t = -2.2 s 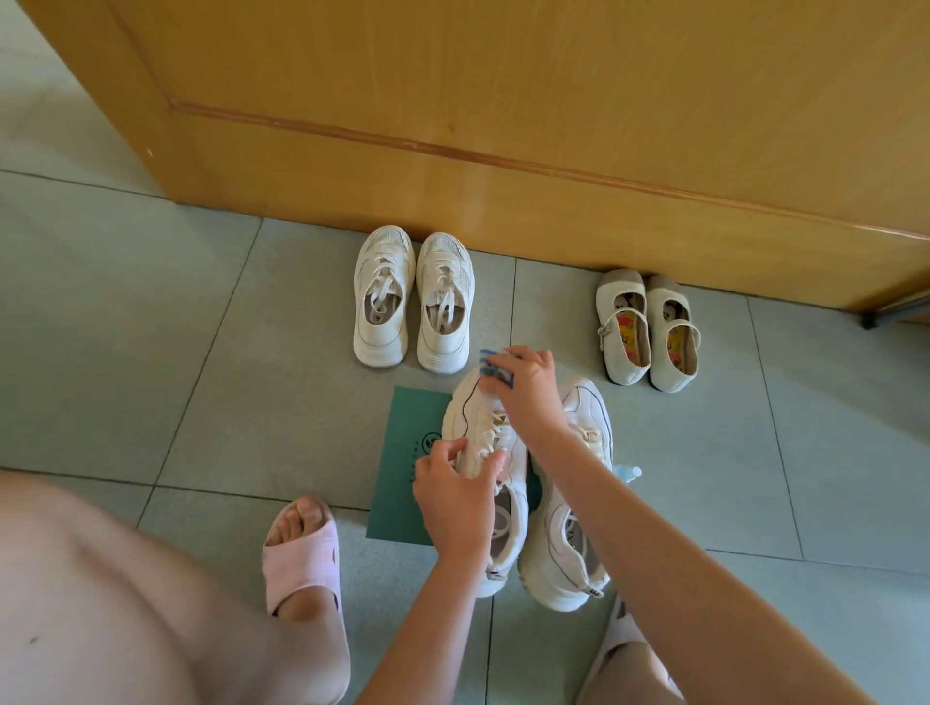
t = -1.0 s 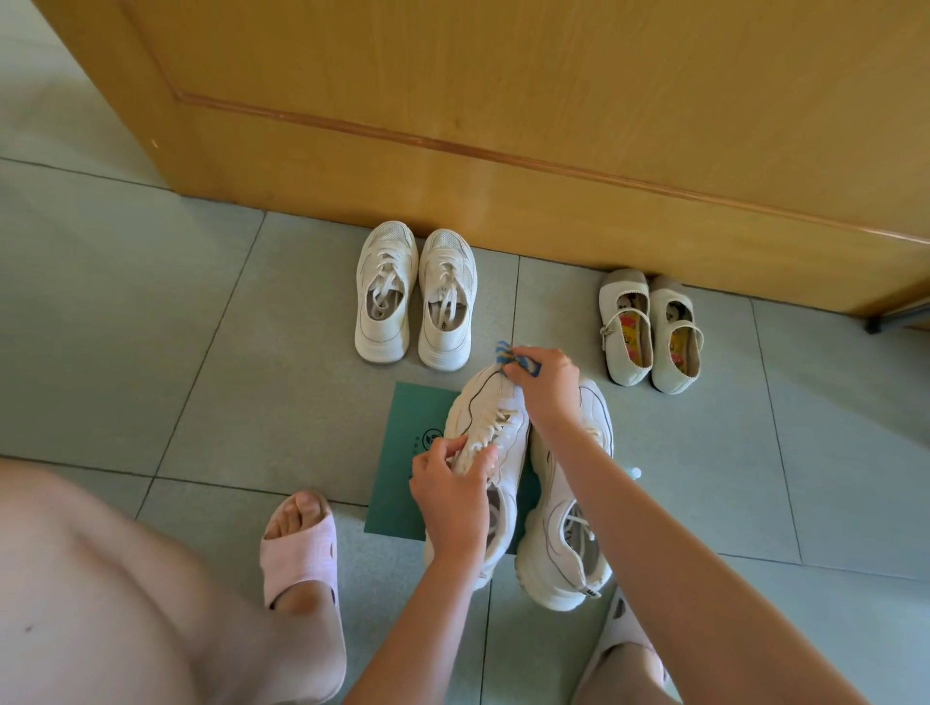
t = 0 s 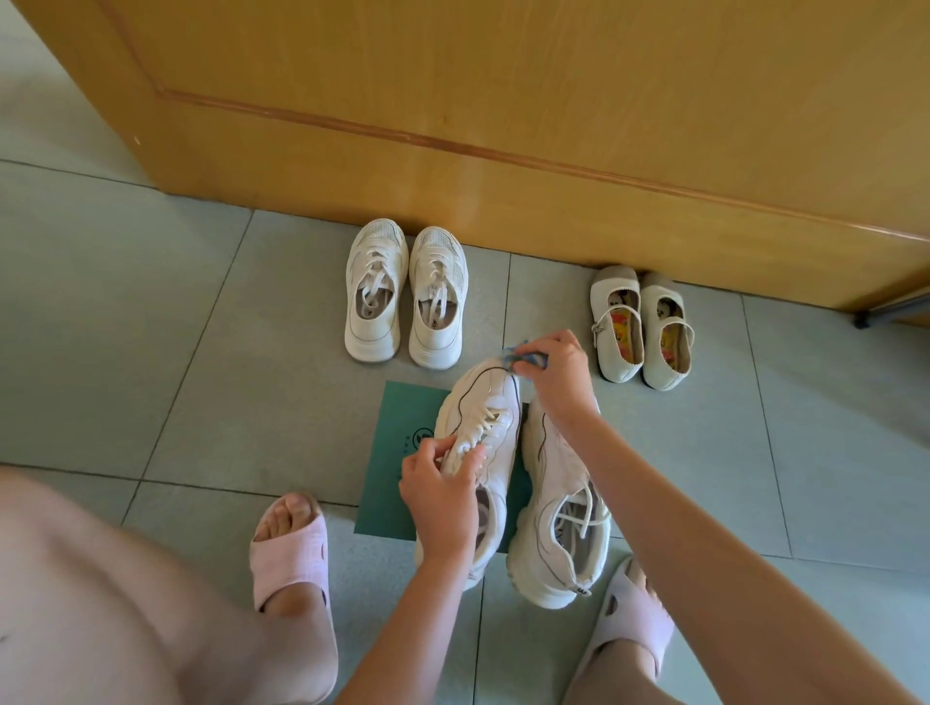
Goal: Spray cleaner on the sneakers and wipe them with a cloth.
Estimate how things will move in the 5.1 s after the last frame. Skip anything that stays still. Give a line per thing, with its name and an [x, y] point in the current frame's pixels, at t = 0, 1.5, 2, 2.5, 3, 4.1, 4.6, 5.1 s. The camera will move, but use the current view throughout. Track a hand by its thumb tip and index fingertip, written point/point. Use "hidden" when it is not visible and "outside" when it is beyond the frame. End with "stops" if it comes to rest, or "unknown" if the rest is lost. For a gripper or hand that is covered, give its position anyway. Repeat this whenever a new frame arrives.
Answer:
small blue cloth: [525, 358] [503, 360] [518, 391] [485, 370] [534, 381] [473, 366] [504, 362] [512, 410]
left hand: [485, 442]/[465, 440] [479, 443]/[459, 443] [478, 444]/[456, 441] [479, 443]/[457, 440] [479, 445]/[457, 440] [477, 441]/[459, 436] [460, 441]/[448, 433] [453, 438]/[445, 439]
right hand: [513, 360]/[516, 345] [499, 350]/[500, 353] [510, 396]/[508, 404] [474, 377]/[477, 362] [529, 382]/[525, 369] [466, 359]/[465, 352] [504, 353]/[506, 350] [504, 405]/[505, 405]

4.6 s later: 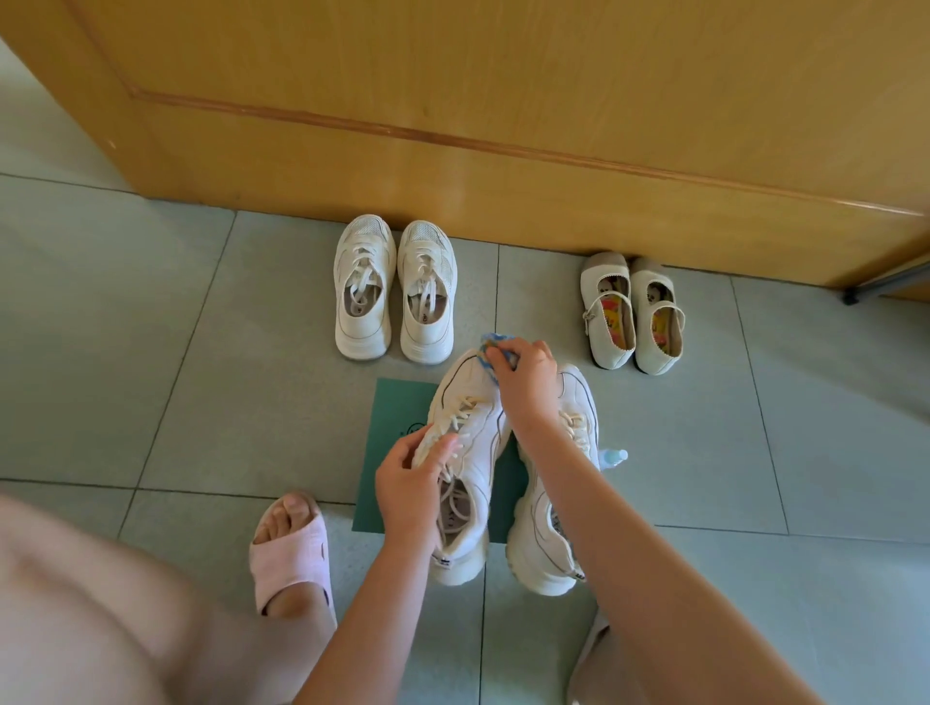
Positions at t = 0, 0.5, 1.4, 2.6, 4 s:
small blue cloth: [496, 353] [505, 401] [504, 476] [484, 479] [489, 535]
right hand: [495, 345]/[496, 341] [497, 397]/[498, 397] [510, 452]/[511, 449] [471, 488]/[477, 496] [479, 539]/[474, 518]

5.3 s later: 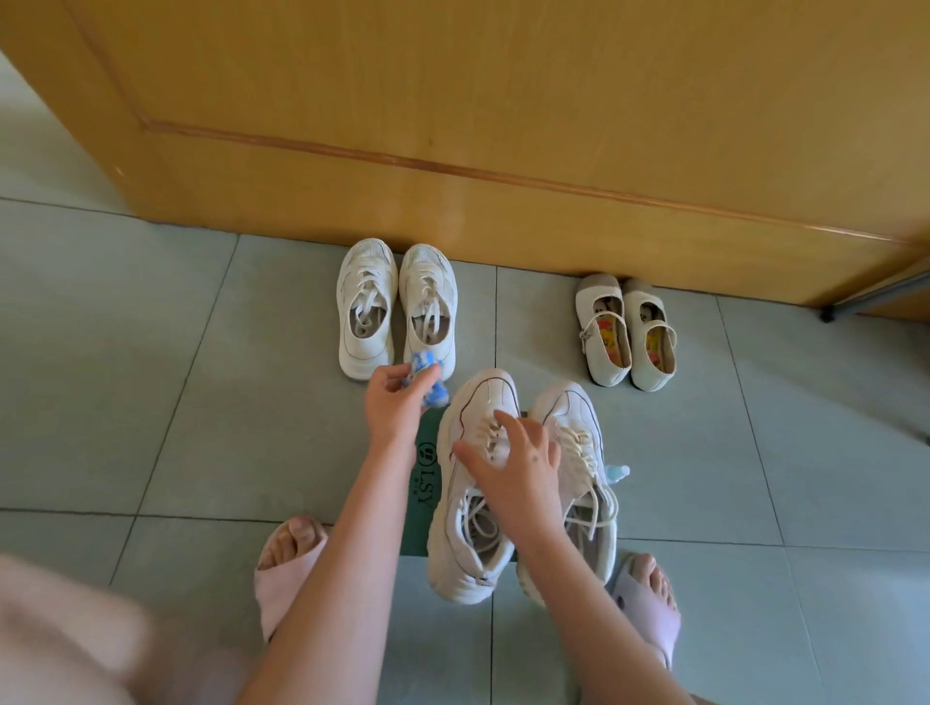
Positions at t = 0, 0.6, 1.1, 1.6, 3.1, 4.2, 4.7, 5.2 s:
small blue cloth: [426, 376] [467, 379] [457, 413] [439, 429] [455, 390] [454, 398] [448, 449] [445, 520]
left hand: [436, 366]/[419, 370] [477, 366]/[461, 379] [463, 409]/[466, 396] [439, 415]/[440, 410] [458, 383]/[453, 385] [462, 398]/[460, 390] [455, 441]/[451, 437] [450, 515]/[447, 519]
right hand: [460, 440]/[493, 407] [476, 464]/[510, 418] [476, 464]/[510, 418] [480, 464]/[511, 418] [484, 465]/[511, 422] [485, 462]/[511, 420] stops

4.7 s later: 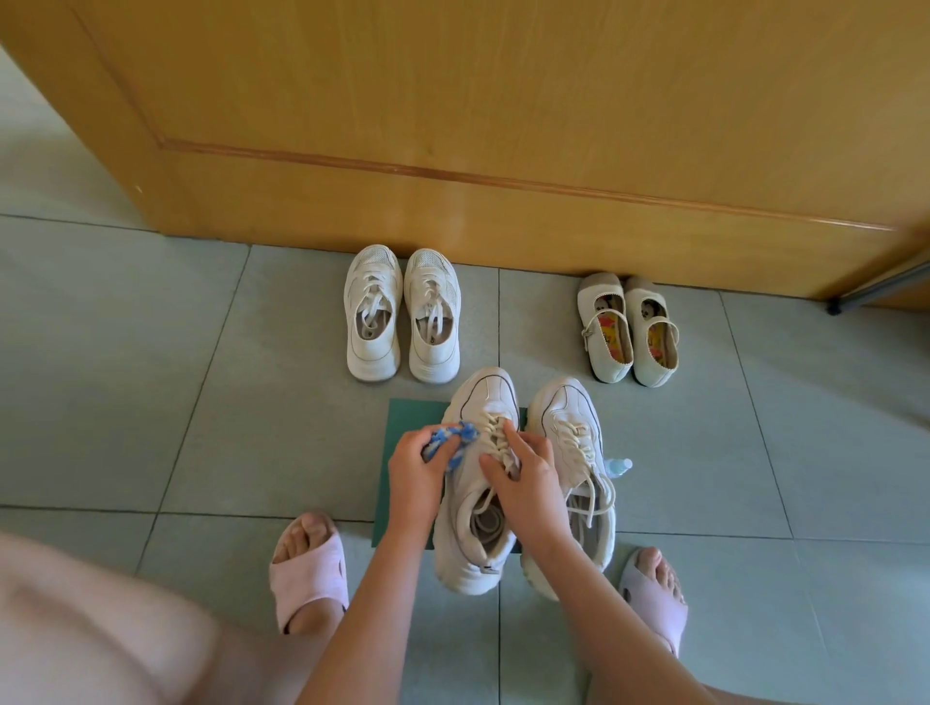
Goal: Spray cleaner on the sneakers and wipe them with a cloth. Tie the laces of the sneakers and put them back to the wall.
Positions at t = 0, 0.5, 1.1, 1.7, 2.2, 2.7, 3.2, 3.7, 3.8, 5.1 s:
white sneaker with black piping: [475, 478] [477, 474] [476, 480] [474, 483] [476, 484] [481, 479] [483, 497] [489, 499] [489, 499] [487, 491]
small blue cloth: [450, 442] [448, 510] [462, 579] [407, 528] [429, 481] [431, 498] [434, 519] stops
left hand: [457, 435]/[454, 431] [454, 506]/[451, 510] [474, 576]/[469, 565] [411, 526]/[398, 519] [423, 466]/[425, 455] [490, 489]/[478, 485] [497, 407]/[514, 422] [529, 442]/[539, 440] [537, 437]/[537, 446] [509, 408]/[515, 421]
right hand: [486, 451]/[511, 413] [490, 448]/[509, 414] [489, 449]/[509, 413] [480, 457]/[509, 418] [494, 475]/[518, 477] [512, 463]/[516, 467] [532, 418]/[532, 450] [525, 394]/[528, 415] [523, 388]/[530, 412] [550, 385]/[542, 385]

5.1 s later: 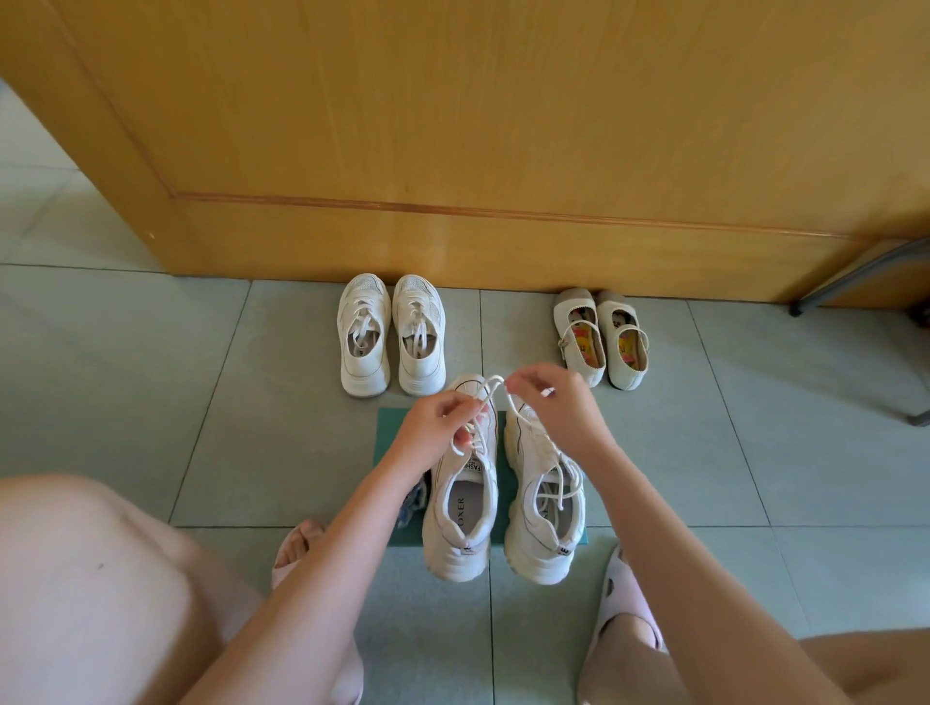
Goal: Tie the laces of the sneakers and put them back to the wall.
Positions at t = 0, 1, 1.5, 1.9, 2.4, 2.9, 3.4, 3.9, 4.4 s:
left hand: [478, 402]/[486, 413] [479, 406]/[481, 410] [475, 422]/[481, 418] [476, 420]/[477, 411] [484, 427]/[478, 410] [479, 428]/[474, 413] [465, 419]/[457, 407] [452, 426]/[441, 423] [440, 440]/[428, 449]
right hand: [512, 378]/[506, 380] [492, 433]/[486, 447] [508, 433]/[479, 413] [481, 431]/[473, 411] [507, 400]/[501, 396] [580, 408]/[547, 384] [500, 429]/[502, 435] [488, 445]/[496, 442] [507, 443]/[507, 445]

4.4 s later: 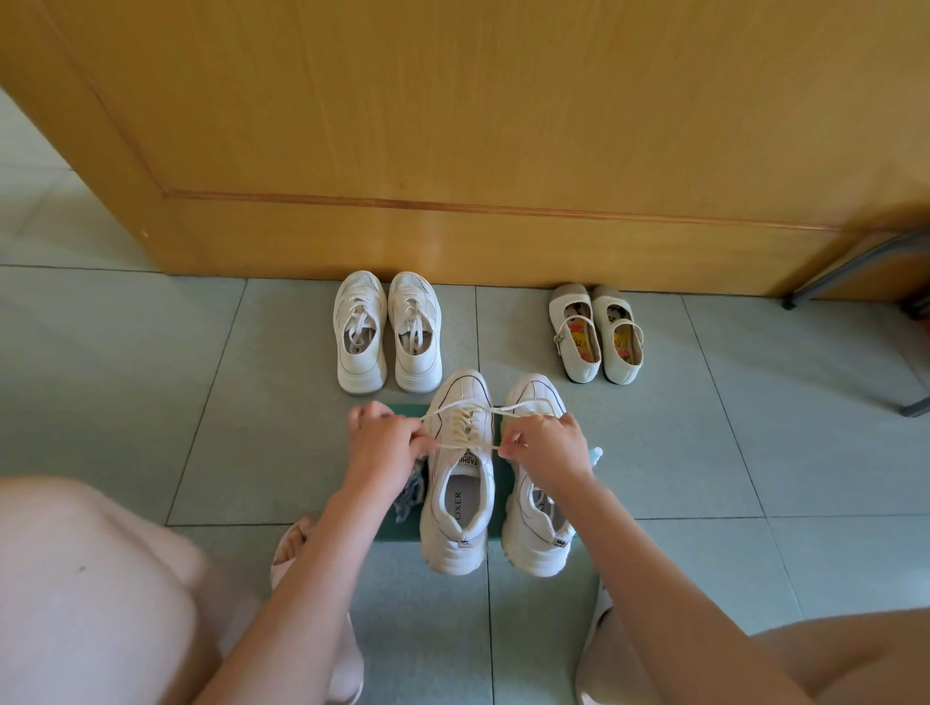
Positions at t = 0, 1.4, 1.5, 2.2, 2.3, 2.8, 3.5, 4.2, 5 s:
left hand: [436, 435]/[424, 444] [476, 410]/[484, 432] [476, 408]/[483, 431] [473, 407]/[481, 407] [470, 410]/[481, 405] [478, 416]/[481, 411] [473, 427]/[469, 419] [472, 431]/[471, 423] [471, 425]/[460, 426]
right hand: [503, 436]/[503, 439] [479, 405]/[468, 402] [474, 412]/[471, 406] [481, 410]/[479, 412] [481, 421]/[480, 423] [477, 437]/[478, 435] [458, 435]/[473, 437] [483, 434]/[475, 439] [493, 428]/[492, 431]

